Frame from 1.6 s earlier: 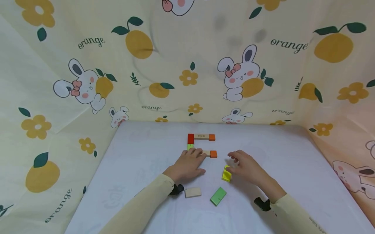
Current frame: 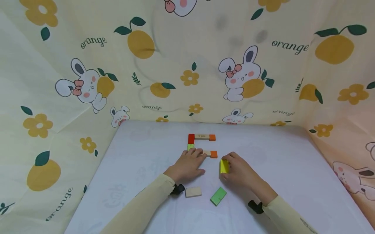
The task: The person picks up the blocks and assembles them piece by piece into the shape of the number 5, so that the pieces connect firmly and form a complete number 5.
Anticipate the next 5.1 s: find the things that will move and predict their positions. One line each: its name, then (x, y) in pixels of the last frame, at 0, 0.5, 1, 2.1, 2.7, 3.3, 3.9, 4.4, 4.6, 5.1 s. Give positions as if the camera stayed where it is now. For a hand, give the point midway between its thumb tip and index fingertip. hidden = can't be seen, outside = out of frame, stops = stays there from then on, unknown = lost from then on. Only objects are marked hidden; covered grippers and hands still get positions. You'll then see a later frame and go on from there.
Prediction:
yellow rectangular block: (224, 166) (219, 164) (216, 163) stops
right hand: (224, 168) (220, 165) (217, 164) (216, 164) (216, 164) (221, 159) (219, 164) stops

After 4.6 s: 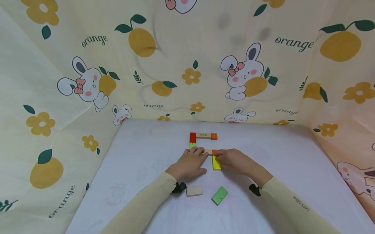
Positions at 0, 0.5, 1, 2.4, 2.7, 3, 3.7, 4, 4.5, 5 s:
green rectangular block: (220, 196) (220, 196) (220, 196) (221, 196) (222, 195) (221, 191) (216, 176) stops
left hand: (211, 163) (211, 162) (213, 161) (227, 197) (226, 197) (225, 194) (220, 180) stops

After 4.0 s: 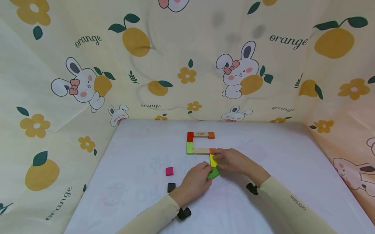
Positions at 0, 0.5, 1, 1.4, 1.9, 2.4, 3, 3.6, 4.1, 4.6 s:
left hand: (216, 176) (215, 176) (215, 176) (209, 175) (200, 183) (198, 179) (198, 184) (200, 190) stops
right hand: (218, 163) (218, 165) (218, 166) (218, 166) (218, 166) (218, 166) (217, 166) (220, 178) stops

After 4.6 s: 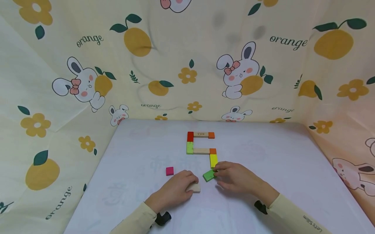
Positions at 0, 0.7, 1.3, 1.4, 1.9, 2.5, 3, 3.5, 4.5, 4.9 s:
short plain wooden block: (194, 188) (198, 181) stops
left hand: (200, 187) (203, 180) (205, 178) (204, 178) (204, 178) (204, 178) (202, 175) (183, 162) (174, 172) (175, 172)
right hand: (219, 179) (220, 179) (220, 178) (220, 178) (220, 178) (219, 178) (219, 178) (218, 177) (211, 184) (211, 185)

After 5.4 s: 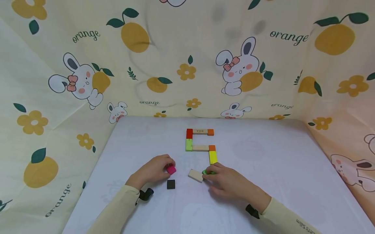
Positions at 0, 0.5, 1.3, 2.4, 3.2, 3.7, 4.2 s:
small pink square block: (171, 170) (174, 167) (187, 166) stops
left hand: (177, 171) (180, 167) (193, 167) (193, 170) (186, 168) (178, 181) (176, 185)

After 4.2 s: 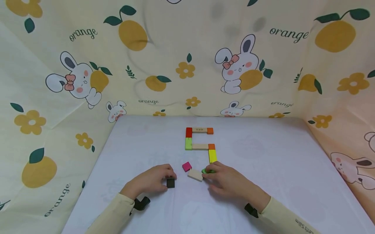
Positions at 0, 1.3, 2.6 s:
small black square block: (171, 183) (182, 156) (184, 159)
left hand: (175, 184) (187, 157) (189, 160)

